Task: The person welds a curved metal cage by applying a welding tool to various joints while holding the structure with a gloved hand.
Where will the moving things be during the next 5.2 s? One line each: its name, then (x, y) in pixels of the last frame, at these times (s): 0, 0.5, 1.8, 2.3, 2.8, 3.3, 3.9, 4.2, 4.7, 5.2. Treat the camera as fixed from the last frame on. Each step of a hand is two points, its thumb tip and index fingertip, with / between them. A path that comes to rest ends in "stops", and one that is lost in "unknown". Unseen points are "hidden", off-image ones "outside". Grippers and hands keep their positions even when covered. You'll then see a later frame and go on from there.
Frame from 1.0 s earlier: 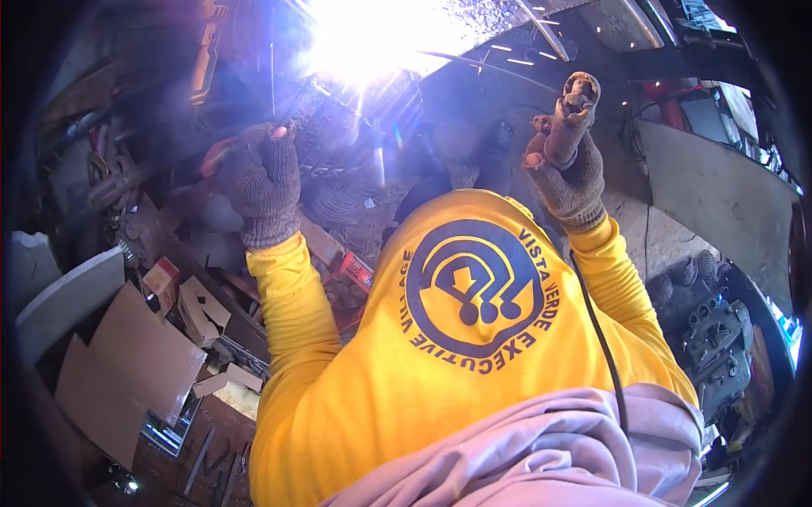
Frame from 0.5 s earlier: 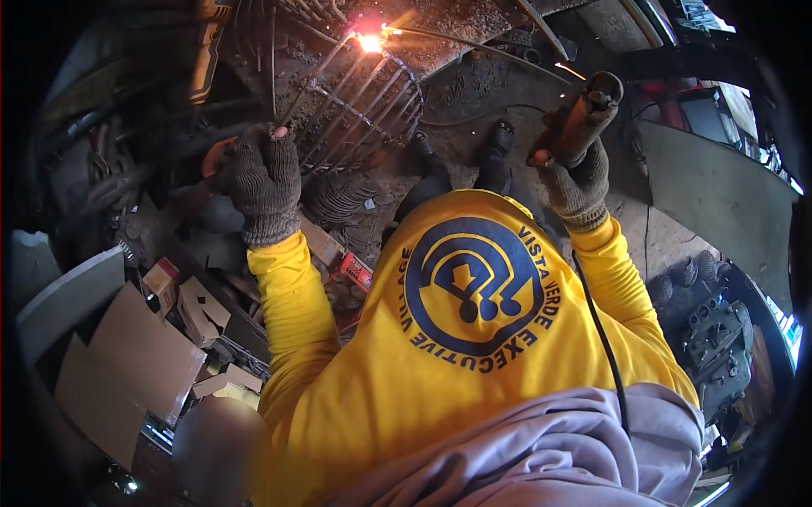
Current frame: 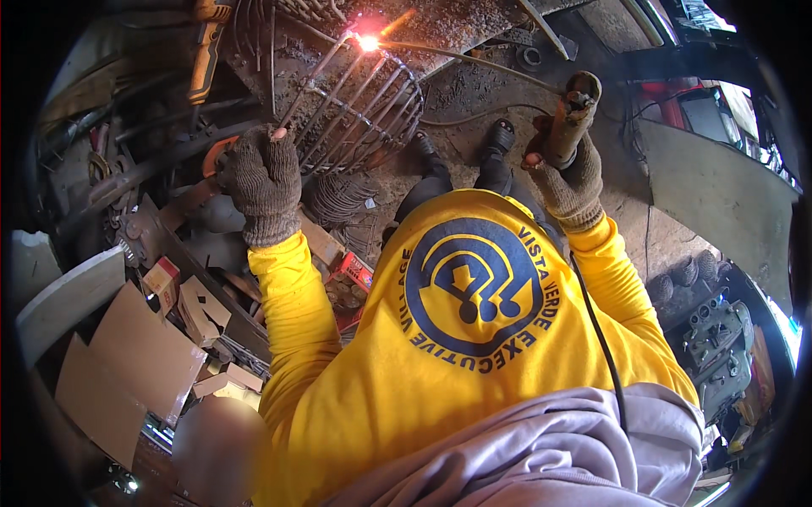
curved metal wire cage: (355, 108) (355, 107) (353, 104) (336, 109) (293, 112) (290, 120) (299, 125) (306, 124) (307, 126) (310, 114)
welding electrode holder with rod: (571, 120) (572, 120) (596, 110) (616, 122) (627, 120) (621, 117) (611, 114) (608, 112) (594, 117) (553, 127)
left hand: (282, 128)/(272, 132) (286, 128)/(270, 132) (277, 122)/(268, 132) (247, 129)/(252, 123) (183, 167)/(199, 132) (193, 181)/(208, 139) (216, 182)/(237, 142) (221, 173)/(254, 129) (247, 172)/(272, 141) (249, 159)/(269, 131)
right hand: (527, 160)/(543, 120) (527, 162)/(542, 120) (551, 145)/(557, 112) (570, 146)/(580, 121) (583, 140)/(592, 117) (578, 140)/(587, 115) (567, 141)/(574, 116) (566, 139)/(572, 113) (550, 149)/(559, 119) (515, 174)/(530, 131)

